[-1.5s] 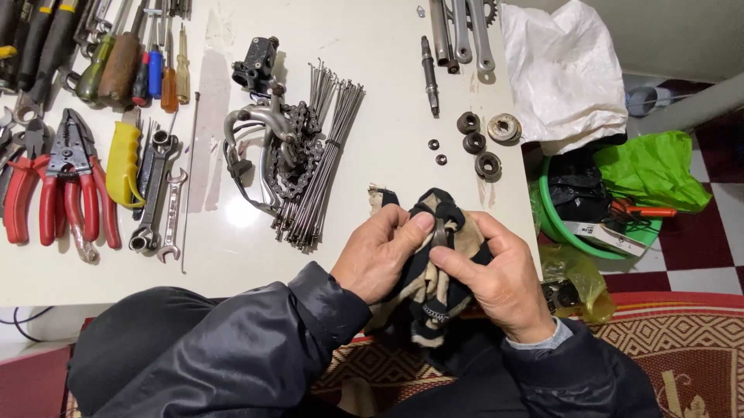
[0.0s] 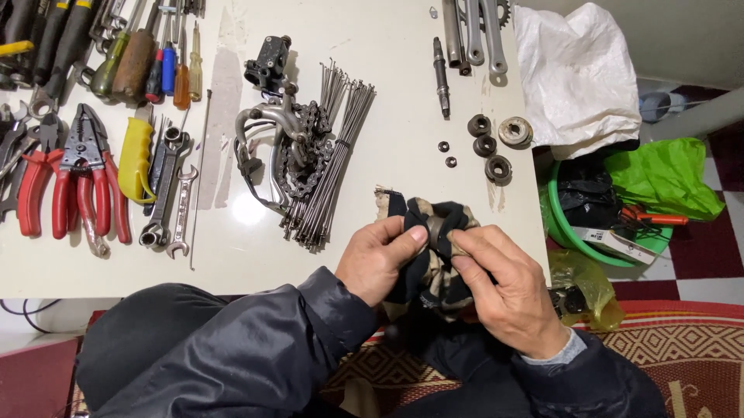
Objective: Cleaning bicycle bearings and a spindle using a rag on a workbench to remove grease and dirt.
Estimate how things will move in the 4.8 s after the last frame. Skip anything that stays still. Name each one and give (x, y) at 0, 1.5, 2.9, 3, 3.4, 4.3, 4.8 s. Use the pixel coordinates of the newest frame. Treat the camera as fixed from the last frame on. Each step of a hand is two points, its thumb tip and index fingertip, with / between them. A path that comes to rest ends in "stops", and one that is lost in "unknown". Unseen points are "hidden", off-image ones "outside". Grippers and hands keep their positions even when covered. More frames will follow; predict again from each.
black and beige striped rag: (428, 262) (458, 286) (437, 261) (430, 262) (420, 275) (422, 260) (441, 267)
metal bearing cup: (436, 231) (452, 231) (436, 230) (431, 233) (439, 261) hidden hidden
left hand: (424, 232)/(422, 247) (441, 237)/(433, 218) (426, 225)/(418, 242) (421, 228)/(415, 244) (430, 249)/(419, 266) (432, 237)/(417, 260) (448, 263)/(437, 249)
right hand: (458, 257)/(450, 236) (474, 243)/(458, 235) (470, 247)/(458, 231) (476, 242)/(452, 233) (447, 264)/(448, 243) (458, 247)/(454, 231) (456, 249)/(448, 235)

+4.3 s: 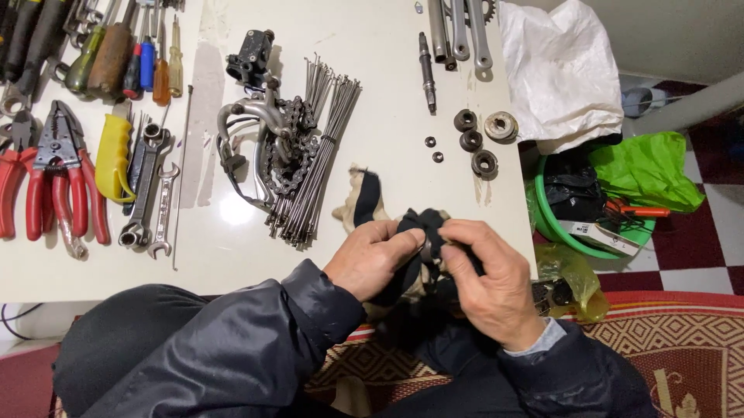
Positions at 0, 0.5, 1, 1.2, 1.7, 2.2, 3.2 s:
black and beige striped rag: (412, 255) (431, 262) (419, 254) (419, 261) (431, 257) (409, 250) (429, 232)
metal bearing cup: hidden hidden (428, 239) (434, 256) (431, 239) (427, 220) (454, 83)
left hand: (421, 232)/(407, 256) (437, 258)/(426, 244) (424, 227)/(407, 249) (437, 243)/(410, 258) (421, 219)/(412, 221) (420, 206)/(409, 227) (411, 222)/(391, 241)
right hand: (446, 242)/(443, 226) (445, 244)/(437, 231) (446, 241)/(447, 213) (439, 250)/(436, 226) (457, 232)/(457, 212) (419, 246)/(429, 191) (450, 84)/(452, 65)

